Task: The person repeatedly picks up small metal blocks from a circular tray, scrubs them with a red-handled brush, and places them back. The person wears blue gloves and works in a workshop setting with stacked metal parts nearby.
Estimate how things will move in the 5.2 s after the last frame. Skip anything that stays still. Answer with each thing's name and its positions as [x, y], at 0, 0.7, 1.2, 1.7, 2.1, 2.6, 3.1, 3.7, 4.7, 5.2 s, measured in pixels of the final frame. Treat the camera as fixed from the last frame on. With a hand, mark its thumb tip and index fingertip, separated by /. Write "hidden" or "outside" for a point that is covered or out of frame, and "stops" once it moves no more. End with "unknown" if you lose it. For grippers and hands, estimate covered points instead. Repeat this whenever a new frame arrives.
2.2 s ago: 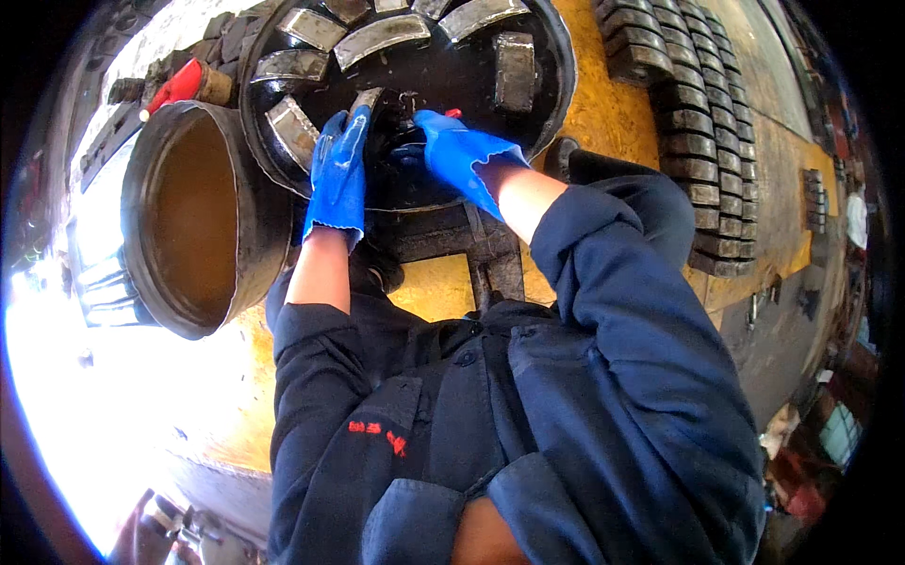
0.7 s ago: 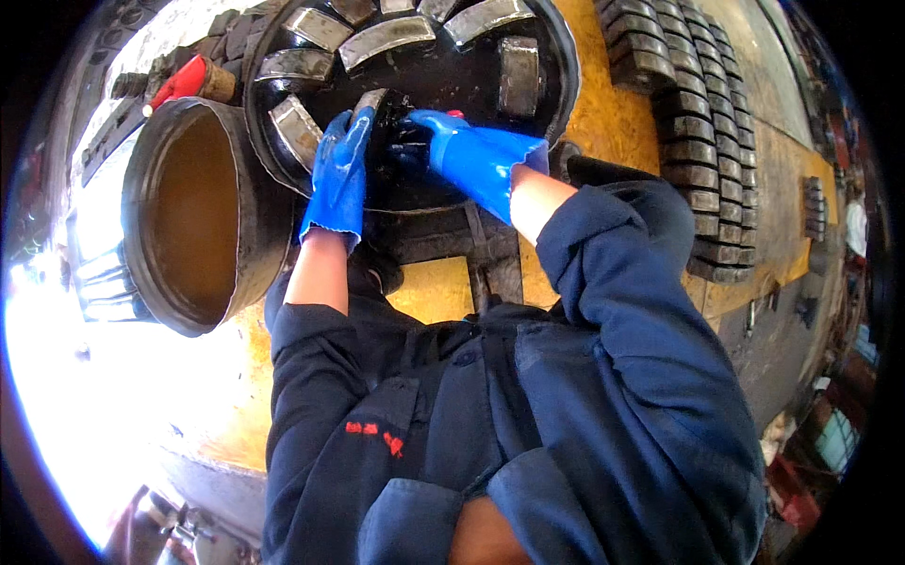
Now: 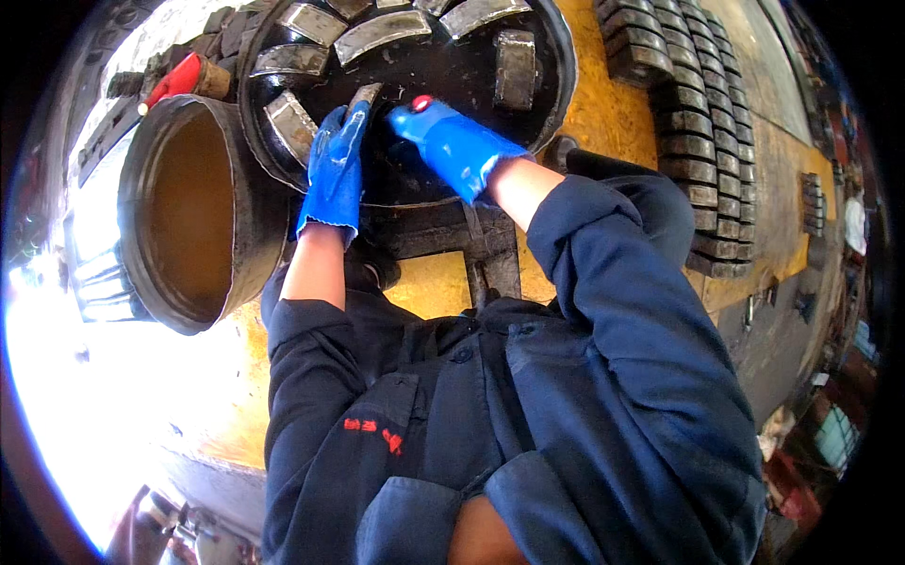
red-handled brush: [412, 112] [434, 108] [407, 113] [418, 131] [409, 122] [398, 125] [407, 112] [420, 129] [399, 117] [407, 150]
curved metal block: [365, 113] [411, 91] [363, 111] [366, 111] [380, 102] [381, 105] [378, 105] [373, 110] [382, 101] [374, 107]
left hand: [365, 124]/[351, 106] [378, 121]/[388, 95] [371, 122]/[356, 103] [372, 121]/[358, 103] [365, 122]/[368, 99] [366, 121]/[367, 97] [359, 125]/[359, 101] [368, 122]/[368, 97] stops
right hand: [392, 120]/[404, 125] [417, 133]/[408, 123] [389, 131]/[392, 129] [421, 118]/[419, 111] [391, 128]/[392, 129] [423, 150]/[398, 136] [386, 130]/[379, 125] [408, 125]/[408, 124] [405, 147]/[405, 131] [410, 156]/[403, 146]

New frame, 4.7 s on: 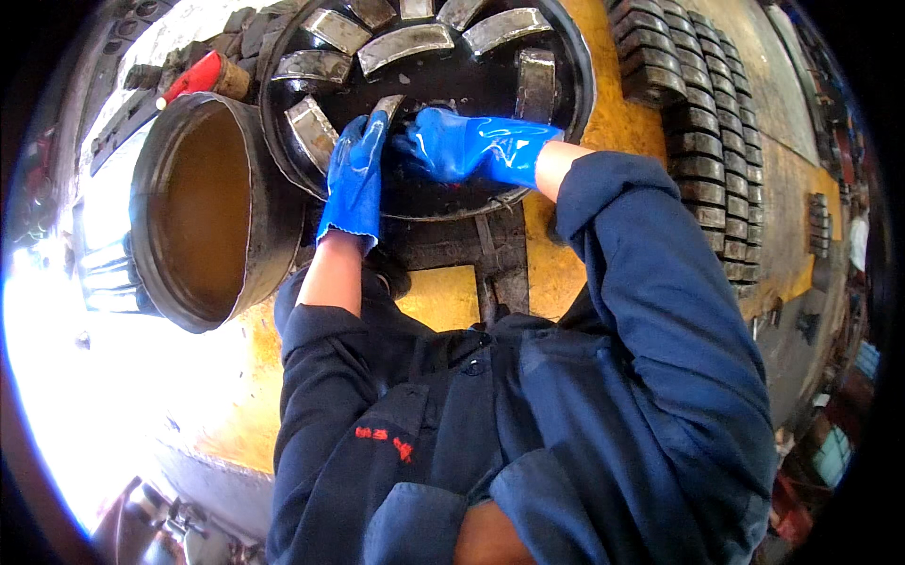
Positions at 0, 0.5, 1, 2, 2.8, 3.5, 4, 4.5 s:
red-handled brush: [403, 136] [411, 168] [406, 151] [442, 120] [421, 127] [451, 135] [460, 111] [448, 114]
curved metal block: [386, 120] [382, 124] [387, 119] [401, 119] [400, 119] [438, 96] [427, 94] [440, 96]
left hand: [375, 139]/[375, 117] [374, 140]/[371, 117] [368, 144]/[375, 117] [374, 128]/[387, 114] [374, 145]/[379, 119] [408, 121]/[380, 109] [403, 131]/[401, 118] [409, 130]/[414, 111]
right hand: [409, 166]/[409, 150] [414, 175]/[407, 164] [402, 144]/[410, 139] [430, 133]/[419, 117] [421, 138]/[426, 124] [433, 142]/[436, 136] [450, 130]/[442, 109] [429, 144]/[430, 131]

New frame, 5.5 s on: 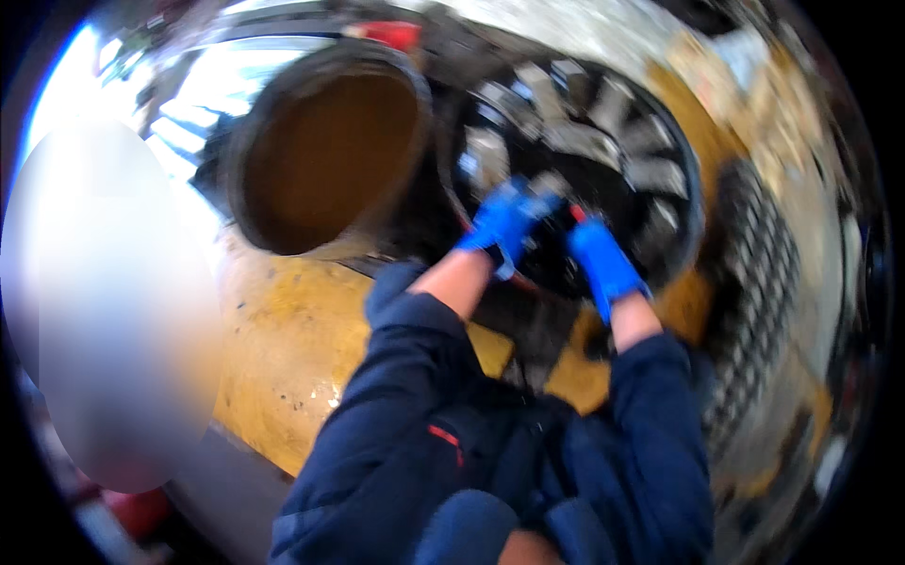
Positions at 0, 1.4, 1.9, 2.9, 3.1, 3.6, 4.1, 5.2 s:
red-handled brush: [574, 220] [615, 226] [617, 239] [665, 247] [596, 190] [619, 206] [565, 191] [606, 196]
curved metal block: [546, 192] [545, 215] [561, 230] [536, 231] [536, 231] [536, 231] [505, 220] [509, 220]
left hand: [544, 211]/[559, 199] [537, 245]/[549, 189] [560, 226]/[549, 187] [575, 149]/[596, 166] [495, 141]/[504, 155] [554, 148]/[560, 164] [546, 220]/[551, 250] [546, 211]/[541, 216]
right hand: [559, 221]/[566, 215] [622, 214]/[611, 216] [600, 227]/[592, 228] [641, 241]/[640, 244] [583, 182]/[583, 183] [607, 195]/[604, 203] [552, 187]/[552, 179] [607, 188]/[597, 192]

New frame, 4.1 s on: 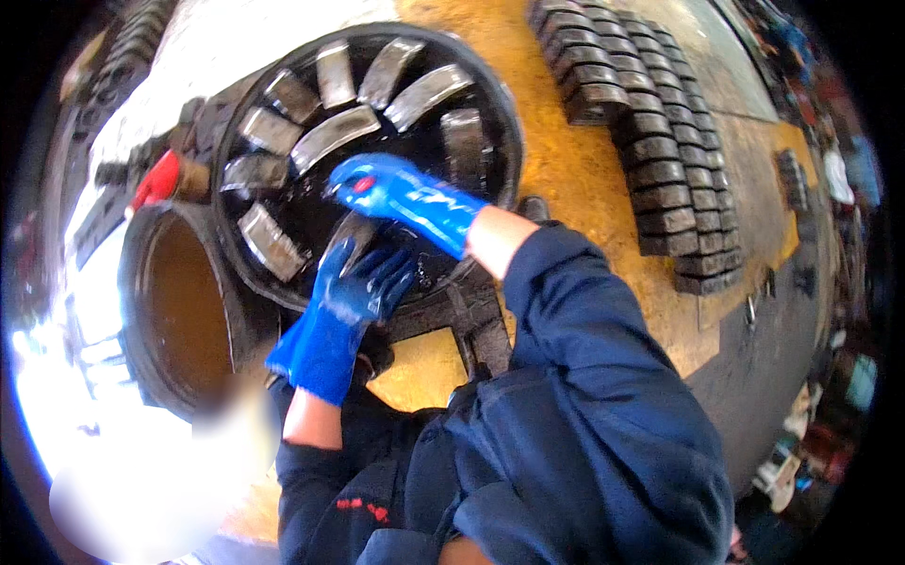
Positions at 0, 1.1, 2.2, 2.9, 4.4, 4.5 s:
red-handled brush: [353, 188] [382, 163] [382, 167] [374, 166] [423, 182] [440, 206]
curved metal block: [353, 237] [357, 234] [398, 223] [401, 219] [384, 215] [389, 213]
left hand: [347, 237]/[387, 246] [342, 228]/[350, 229] [392, 271]/[338, 235] [394, 269]/[337, 235] [389, 251]/[363, 232] [395, 248]/[370, 230]
right hand: [336, 197]/[335, 188] [374, 158]/[374, 166] [384, 186]/[389, 185] [364, 180]/[369, 185] [426, 207]/[399, 195] [411, 206]/[405, 210]

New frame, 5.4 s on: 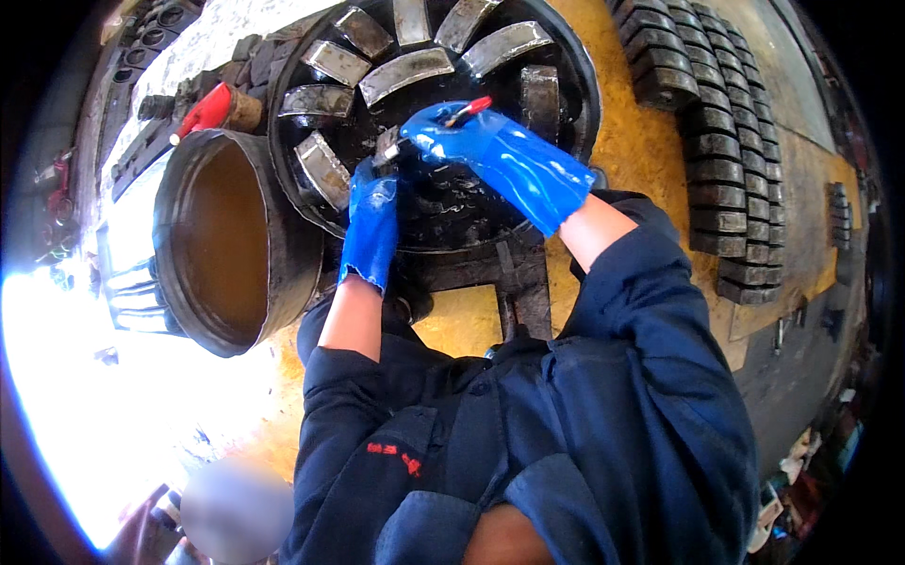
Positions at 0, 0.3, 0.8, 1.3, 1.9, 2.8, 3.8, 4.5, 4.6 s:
red-handled brush: [436, 126] [464, 113] [481, 116] [435, 187] [437, 132] [448, 112] [468, 104] [484, 158] [484, 163]
left hand: [405, 173]/[393, 157] [399, 178]/[371, 161] [391, 180]/[389, 163] [375, 185]/[381, 147] [377, 177]/[379, 144] [397, 167]/[376, 149] [396, 154]/[364, 159] stops
right hand: [416, 131]/[414, 136] [442, 112]/[447, 122] [452, 119]/[462, 128] [427, 195]/[423, 181] [425, 144]/[424, 140] [439, 121]/[438, 113] [448, 111]/[456, 113] [468, 174]/[475, 173] [463, 175]/[465, 170]

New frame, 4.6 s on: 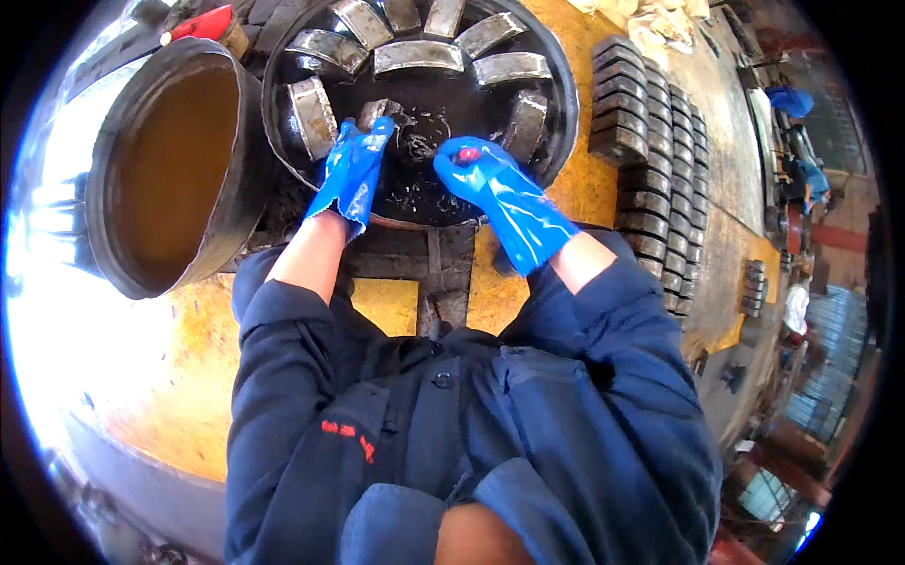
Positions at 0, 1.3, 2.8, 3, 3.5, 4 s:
red-handled brush: [458, 158] [438, 132] [449, 141] [443, 130] [426, 126] [426, 145]
left hand: [385, 120]/[347, 123] [383, 121]/[342, 125] [358, 141]/[362, 118] [363, 141]/[369, 118] [360, 140]/[361, 117] [366, 139]/[372, 117]
right hand: [436, 163]/[437, 160] [465, 104]/[444, 116] [444, 130]/[436, 136] [456, 122]/[446, 121] [414, 146]/[419, 137] [419, 160]/[403, 135]

